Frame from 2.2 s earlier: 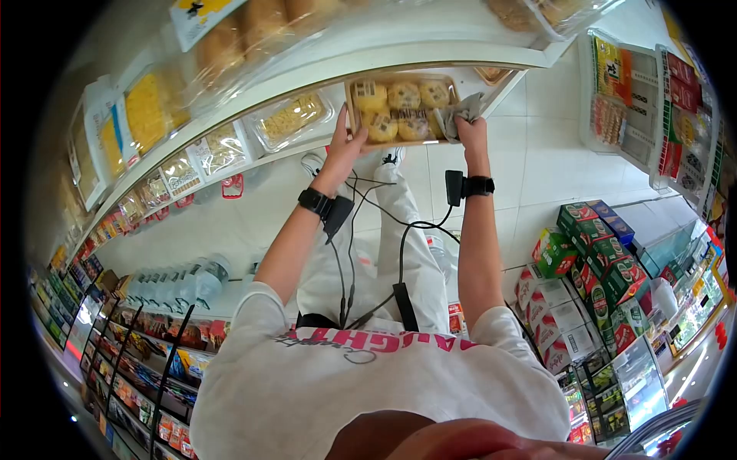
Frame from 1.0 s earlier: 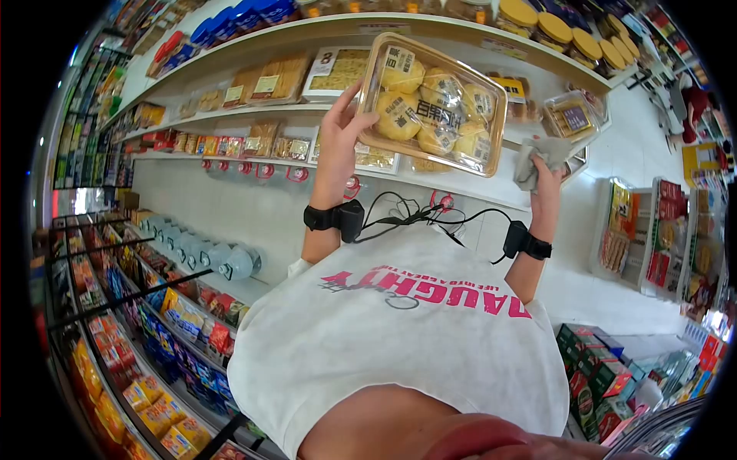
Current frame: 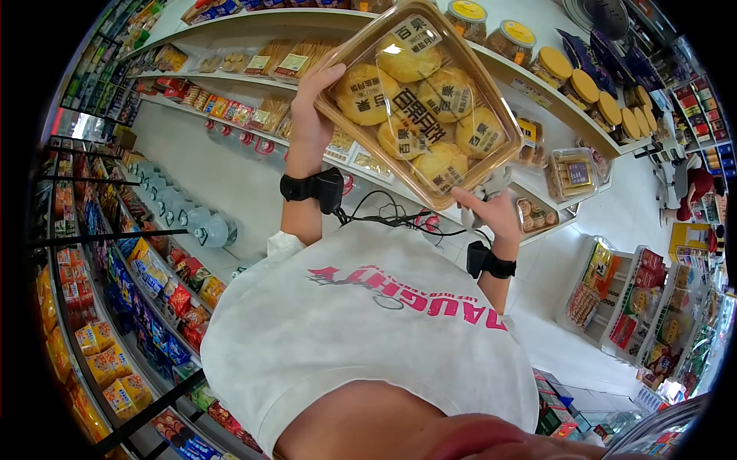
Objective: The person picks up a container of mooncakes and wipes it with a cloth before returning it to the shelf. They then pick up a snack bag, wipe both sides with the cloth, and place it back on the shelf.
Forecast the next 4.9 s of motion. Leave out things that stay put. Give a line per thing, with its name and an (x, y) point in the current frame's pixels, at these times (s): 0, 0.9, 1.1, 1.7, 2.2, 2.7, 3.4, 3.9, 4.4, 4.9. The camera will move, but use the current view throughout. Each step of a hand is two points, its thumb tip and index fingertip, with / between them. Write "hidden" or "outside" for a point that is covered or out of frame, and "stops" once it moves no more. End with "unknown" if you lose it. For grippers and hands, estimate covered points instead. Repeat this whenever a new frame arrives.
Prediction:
clear-lidded brown container of mooncakes: (419, 106) (429, 103) (429, 104) (429, 108) (429, 110) (431, 108) (461, 146) (466, 154) (451, 185) (439, 157)
gray cloth: (489, 191) (498, 194) (496, 194) (496, 196) (496, 198) (498, 200) (552, 202) (548, 206) (514, 232) (524, 204)
left hand: (332, 67)/(345, 48) (337, 82)/(357, 38) (336, 83)/(357, 38) (336, 84)/(358, 40) (336, 89)/(358, 44) (333, 93)/(352, 45) (344, 136)/(376, 72) (388, 130)/(415, 92) (403, 175)/(414, 150) (393, 123)/(384, 108)
right hand: (456, 193)/(465, 168) (463, 191)/(473, 172) (462, 193)/(471, 174) (464, 193)/(475, 174) (465, 195)/(475, 176) (470, 192)/(482, 176) (530, 192)/(538, 166) (530, 199)/(535, 172) (533, 192)/(508, 168) (501, 194)/(504, 187)

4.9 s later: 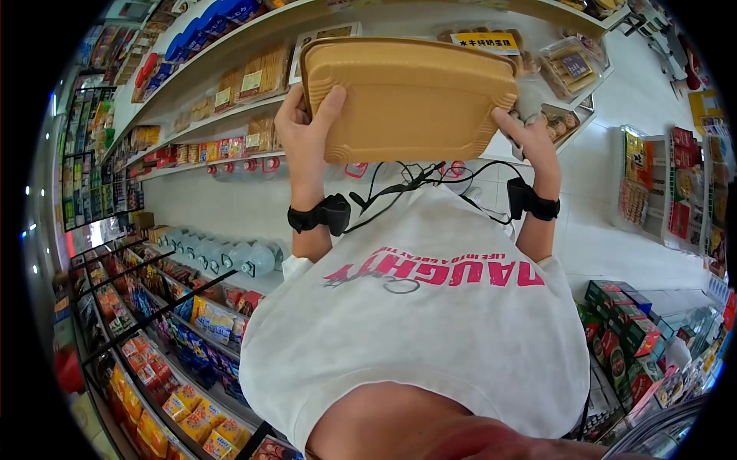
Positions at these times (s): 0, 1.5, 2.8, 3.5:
clear-lidded brown container of mooncakes: (409, 100) (501, 83) stops
left hand: (340, 90)/(328, 81) (443, 126)/(449, 67) (457, 137)/(460, 67) (461, 144)/(462, 67)
right hand: (495, 111)/(497, 102) (491, 99)/(482, 94) stops

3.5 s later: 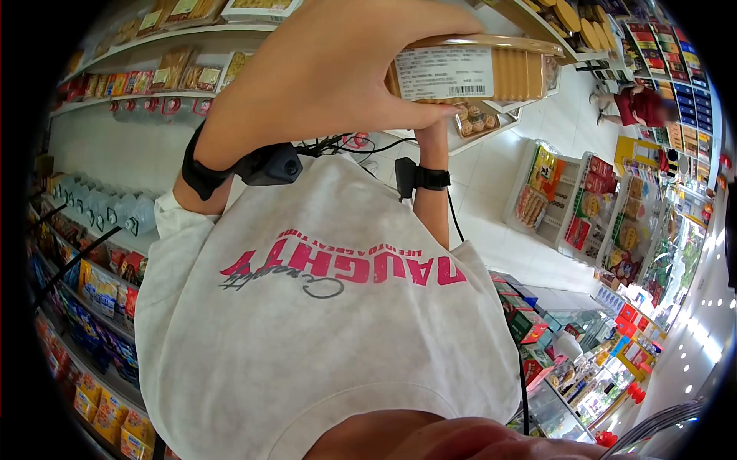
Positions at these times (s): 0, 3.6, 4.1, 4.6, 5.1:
clear-lidded brown container of mooncakes: (472, 70) (466, 75) (469, 80) stops
left hand: (450, 113)/(486, 34) (431, 102)/(469, 39) (435, 107)/(472, 43) (434, 115)/(473, 50) (431, 120)/(473, 55)

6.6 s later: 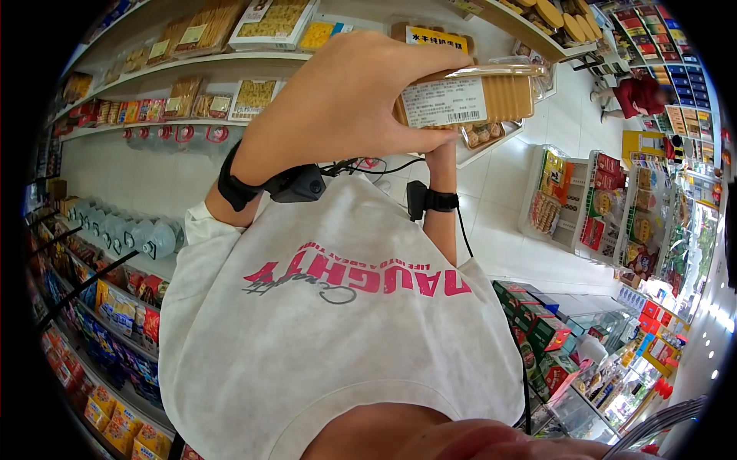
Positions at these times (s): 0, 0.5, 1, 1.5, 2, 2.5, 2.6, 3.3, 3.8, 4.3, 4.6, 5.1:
clear-lidded brown container of mooncakes: (468, 97) (470, 96) (472, 85) (425, 85) (421, 116) (432, 75) (416, 76) (328, 87) (387, 115) (443, 148) (432, 153) (419, 140)
gray cloth: hidden hidden hidden (435, 132) (446, 139) (457, 147) (449, 144) (413, 96) (451, 135) (480, 164) (467, 163) (450, 144)
left hand: (435, 127)/(464, 68) (441, 126)/(467, 63) (454, 122)/(462, 50) (410, 107)/(426, 49) (397, 149)/(436, 142) (356, 45)/(353, 35) (355, 48)/(355, 48) (276, 66)/(288, 65) (355, 85)/(359, 91) (432, 126)/(429, 133) (419, 137)/(417, 143) (407, 135)/(403, 135)
right hand: (445, 109)/(436, 100) (453, 109)/(439, 98) (462, 113)/(443, 99) (448, 112)/(440, 105) (502, 120)/(468, 99) (489, 130)/(481, 109) (480, 124)/(471, 103) (386, 82)/(385, 86) (433, 122)/(431, 149) (477, 160)/(472, 172) (465, 164)/(461, 168) (450, 150)/(451, 148)

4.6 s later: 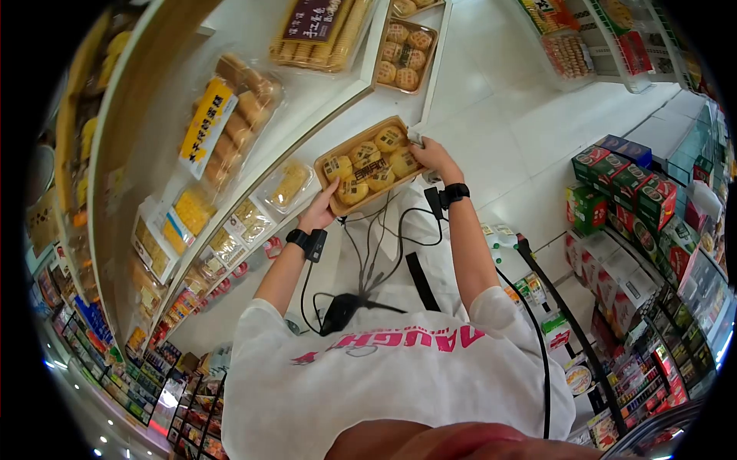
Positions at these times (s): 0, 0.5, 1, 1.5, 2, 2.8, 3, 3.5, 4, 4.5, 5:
clear-lidded brown container of mooncakes: (370, 166) (355, 149) (353, 141) (355, 139) (350, 138) (348, 137) (348, 137) (348, 137) (348, 137) hidden hidden
gray cloth: (416, 136) (386, 120) (376, 113) (382, 116) (376, 125) (405, 168) (403, 173) (393, 138) (300, 205) (285, 328) (251, 351)
left hand: (336, 179)/(345, 176) (335, 167)/(336, 164) (331, 158)/(330, 156) (334, 160)/(329, 157) (345, 174)/(337, 165) (231, 441)/(225, 439) outside unknown
right hand: (412, 146)/(417, 145) (391, 128)/(392, 121) (383, 119)/(381, 107) (389, 121)/(391, 105) (387, 132)/(389, 115) (421, 164)/(412, 152) (423, 167)/(411, 154) (405, 120)/(390, 119) (290, 201)/(288, 200) (274, 329)/(276, 325) (251, 351)/(255, 351)

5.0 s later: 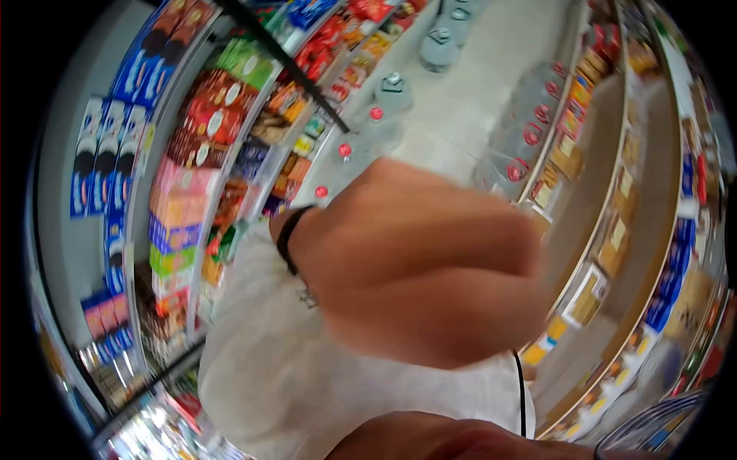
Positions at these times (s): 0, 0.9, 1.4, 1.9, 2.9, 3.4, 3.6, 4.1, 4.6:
gray cloth: (513, 216) (554, 87) outside outside outside outside outside hidden hidden
left hand: (493, 334)/(515, 360) outside outside outside outside outside unknown
right hand: (514, 206)/(508, 198) (567, 89)/(560, 83) outside outside outside outside outside unknown

